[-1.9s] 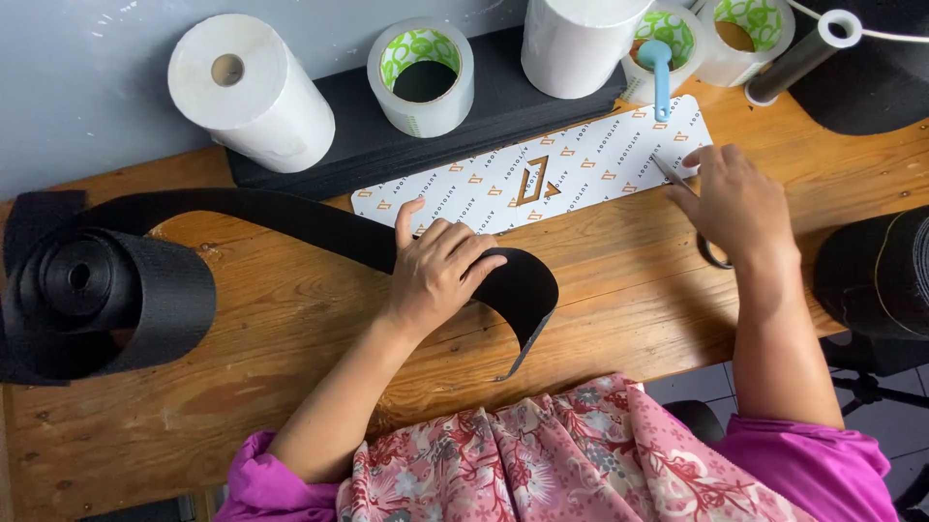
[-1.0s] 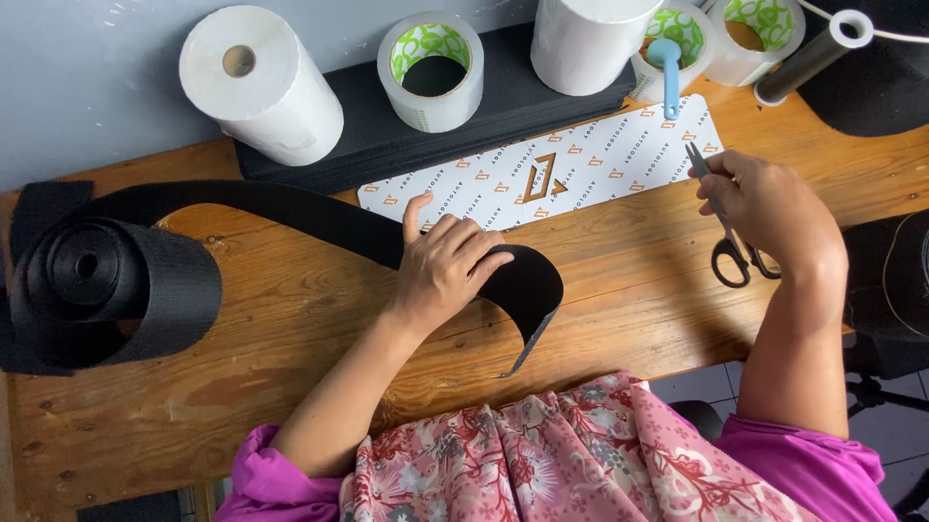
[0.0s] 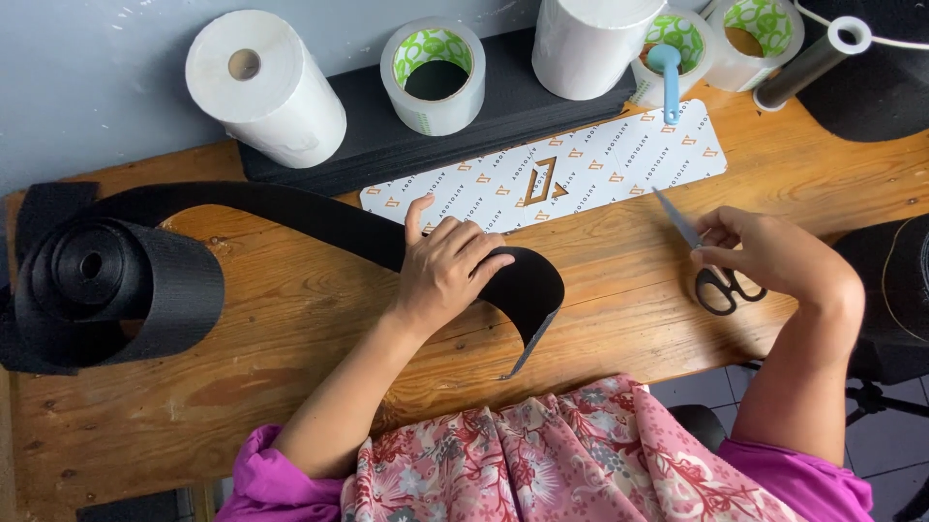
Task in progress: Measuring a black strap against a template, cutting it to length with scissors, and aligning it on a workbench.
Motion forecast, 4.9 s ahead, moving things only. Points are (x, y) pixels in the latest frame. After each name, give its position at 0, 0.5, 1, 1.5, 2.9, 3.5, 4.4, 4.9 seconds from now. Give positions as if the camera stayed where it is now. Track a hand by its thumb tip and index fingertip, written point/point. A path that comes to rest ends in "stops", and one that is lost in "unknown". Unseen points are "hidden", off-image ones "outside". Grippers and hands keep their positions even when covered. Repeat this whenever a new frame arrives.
black-handled scissors: (707, 261) (732, 166) (686, 79) (680, 47) (697, 56) stops
black and white logo template: (543, 177) (543, 177) (543, 177) (543, 177) (513, 193) (458, 208) (419, 225) (441, 216)
rolled black strap: (290, 209) (289, 208) (287, 210) (288, 209) (286, 212) (287, 215) (303, 217) (317, 221)
left hand: (515, 253)/(500, 242) (514, 253)/(500, 244) (515, 253)/(500, 246) (514, 254)/(500, 245) (504, 243)/(488, 239) (507, 237)/(490, 234) (532, 186)/(509, 196) (520, 189)/(508, 176)
right hand: (697, 258)/(695, 238) (737, 130)/(716, 145) (687, 47)/(722, 18) (686, 59)/(660, 21) (624, 201)/(681, 122) (636, 201)/(651, 192) (623, 259)/(615, 177) (618, 190)/(628, 173)

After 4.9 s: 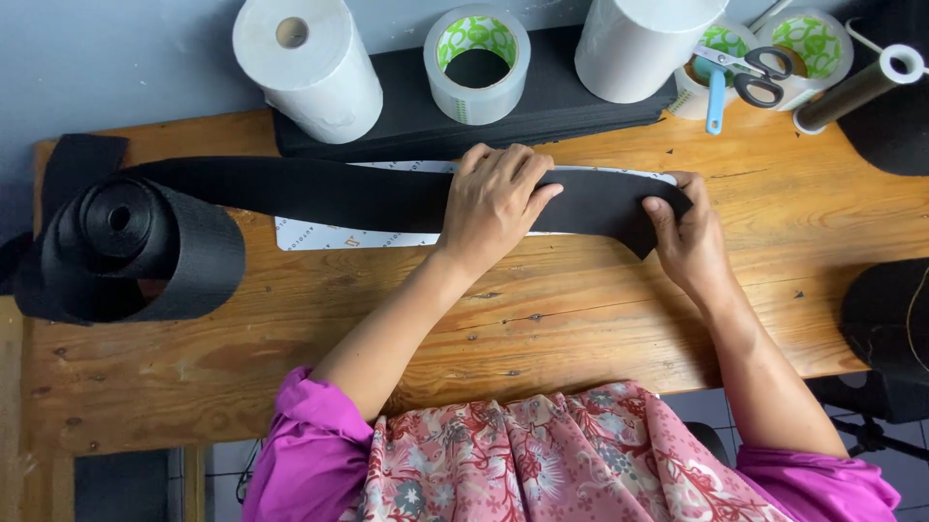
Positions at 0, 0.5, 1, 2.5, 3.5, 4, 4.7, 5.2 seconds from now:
black and white logo template: (472, 203) (517, 177) (500, 177) (503, 173) (501, 175) (505, 180) (518, 171) (524, 190)
rolled black strap: (348, 194) (329, 195) (309, 187) (326, 202) (329, 204) (331, 204) (321, 210) (339, 208)
left hand: (557, 183)/(547, 169) (442, 203)/(422, 180) (413, 192)/(402, 176) (330, 188)/(327, 182) (327, 190)/(319, 186) (326, 194)/(320, 187) (309, 204)/(295, 198) (327, 203)/(314, 192)
right hand: (652, 196)/(664, 180) (695, 185)/(714, 183) (681, 194)/(697, 182) (676, 193)/(699, 215) (685, 191)/(700, 208) (690, 183)/(686, 203) (727, 170)/(721, 181) (724, 172)/(718, 181)

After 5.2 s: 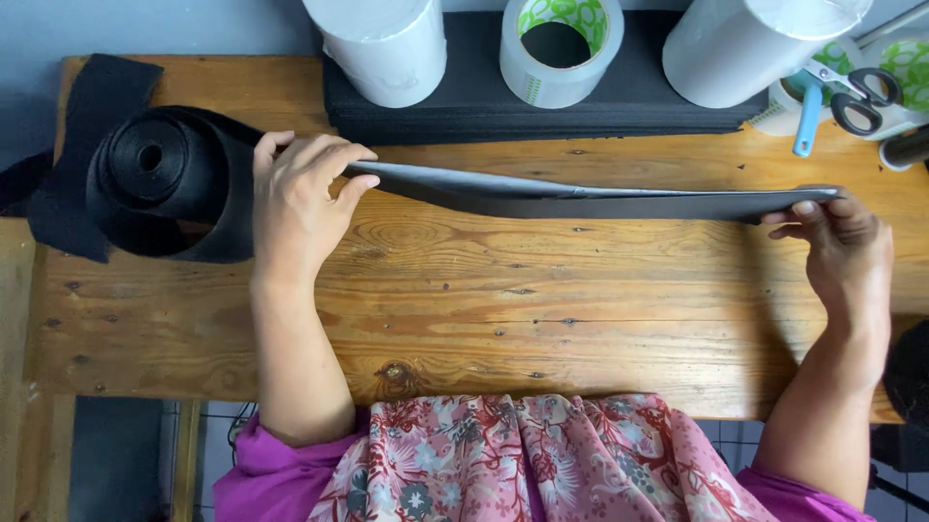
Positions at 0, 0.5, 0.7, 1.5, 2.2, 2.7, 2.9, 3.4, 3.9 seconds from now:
black and white logo template: (588, 190) (611, 210) (607, 223) (580, 223) (567, 218) (581, 220) (581, 219) (588, 223) (583, 231)
rolled black strap: (385, 180) (323, 176) (324, 192) (326, 187) (301, 161) (310, 165) (310, 159) (321, 169) (328, 176)
left hand: (376, 175)/(366, 161) (439, 202)/(439, 193) (430, 224)/(452, 211) (437, 237)/(471, 218) (203, 226)/(164, 148) (200, 152)/(147, 116) (146, 200)/(166, 145) (435, 255)/(438, 200) (453, 246)/(430, 214)
right hand: (800, 199)/(790, 208) (795, 204)/(785, 215) (800, 220)/(784, 208) (797, 239)/(771, 231) (788, 246)/(761, 244) (804, 246)/(777, 245) (806, 248)/(779, 246) (805, 272)/(774, 253) (794, 271)/(769, 262)

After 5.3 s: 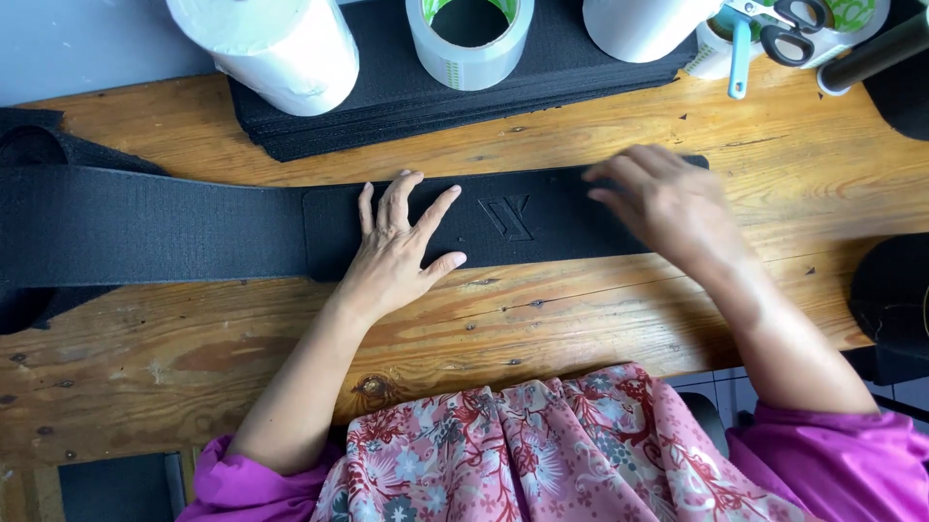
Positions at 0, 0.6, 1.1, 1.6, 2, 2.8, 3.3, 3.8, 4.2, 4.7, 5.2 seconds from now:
rolled black strap: (232, 231) (226, 231) (226, 231) (226, 231) (226, 231) (226, 231) (226, 231) (226, 231) (215, 237) (212, 243) (212, 245)
left hand: (461, 257)/(458, 190) (450, 265)/(455, 189) (455, 264)/(455, 187) (456, 263)/(453, 188) (456, 263)/(455, 188) (456, 262)/(455, 187) (454, 261)/(454, 186) (452, 258)/(454, 187) (448, 257)/(446, 183) (444, 259)/(440, 183) (444, 257)/(438, 186)
right hand: (595, 194)/(594, 178) (545, 197)/(554, 185) (469, 241)/(475, 234) (463, 232)/(465, 235) (514, 261)/(511, 258) (545, 268)/(522, 188) (572, 317)/(560, 301) (631, 283)/(617, 235) (537, 258)/(512, 186) stops

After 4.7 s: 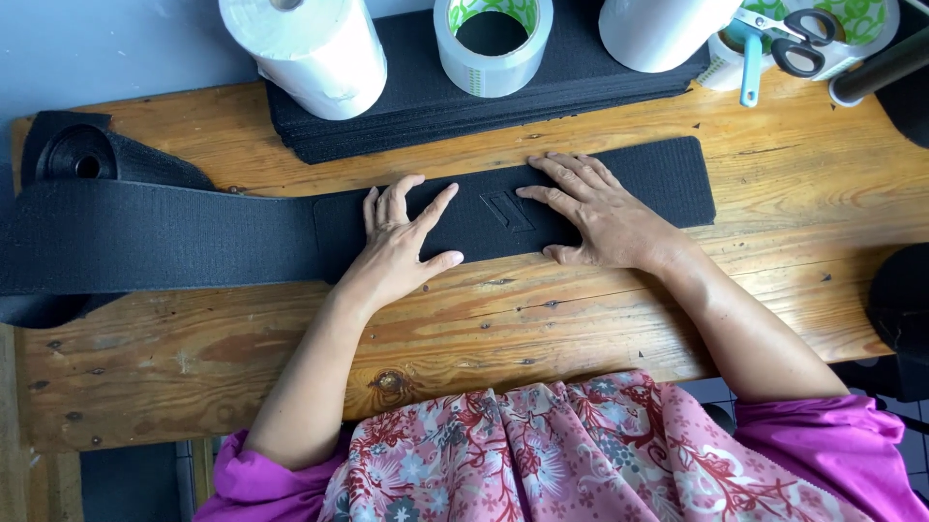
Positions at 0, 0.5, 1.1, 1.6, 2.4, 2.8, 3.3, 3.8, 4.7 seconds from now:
black and white logo template: (511, 210) (512, 210) (510, 210) (509, 210) (490, 210) (480, 207) (474, 210) stops
rolled black strap: (241, 238) (241, 240) (238, 235) (240, 234) (227, 230) (220, 233) (214, 237) stops
left hand: (459, 259)/(457, 185) (459, 257)/(455, 188) (456, 256)/(451, 187) (461, 261)/(457, 185) (495, 255)/(494, 187) (483, 252)/(482, 187) (476, 253)/(474, 185) (473, 252)/(472, 187) (473, 238)/(470, 187)
right hand: (543, 254)/(524, 192) (546, 255)/(523, 191) (542, 256)/(524, 194) (541, 257)/(522, 194) (652, 157)/(651, 130) (688, 139)/(681, 137) (657, 161)/(667, 142) (652, 163)/(660, 138) (651, 164)/(663, 145)

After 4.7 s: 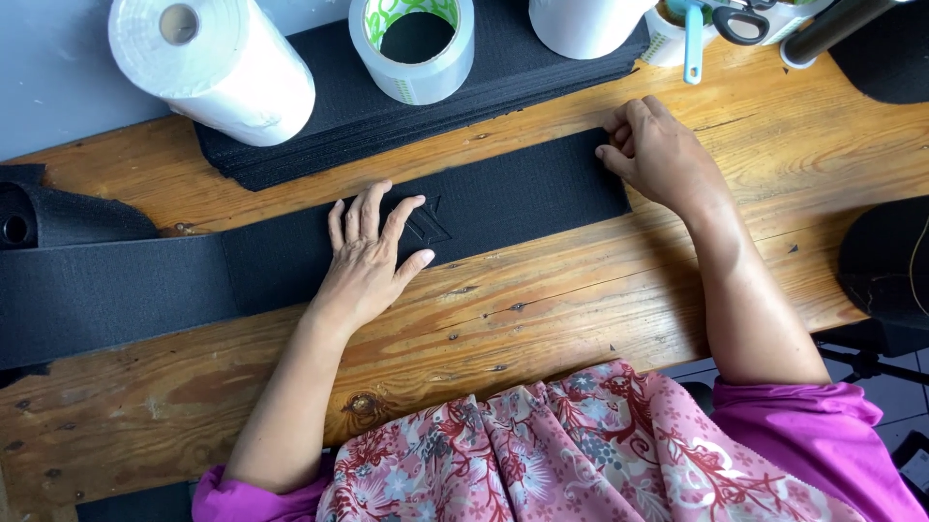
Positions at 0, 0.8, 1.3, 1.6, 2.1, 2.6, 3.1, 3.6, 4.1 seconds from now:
black and white logo template: (428, 220) (427, 223) (426, 222) (426, 223) (426, 222) (425, 222) (421, 212) (409, 196) (415, 200)
left hand: (428, 250)/(417, 199) (427, 252)/(416, 203) (428, 257)/(429, 201) (438, 276)/(429, 202) (429, 272)/(421, 208) (426, 273)/(423, 210) (423, 270)/(415, 209) (368, 224)/(381, 207) (369, 231)/(382, 217)
right hand: (603, 152)/(613, 132) (615, 146)/(611, 132) (621, 151)/(616, 147) (607, 132)/(609, 119) (581, 169)/(585, 136) (573, 239)/(557, 174) (560, 201)/(565, 193) (574, 163)/(576, 158) (584, 158)/(590, 154)

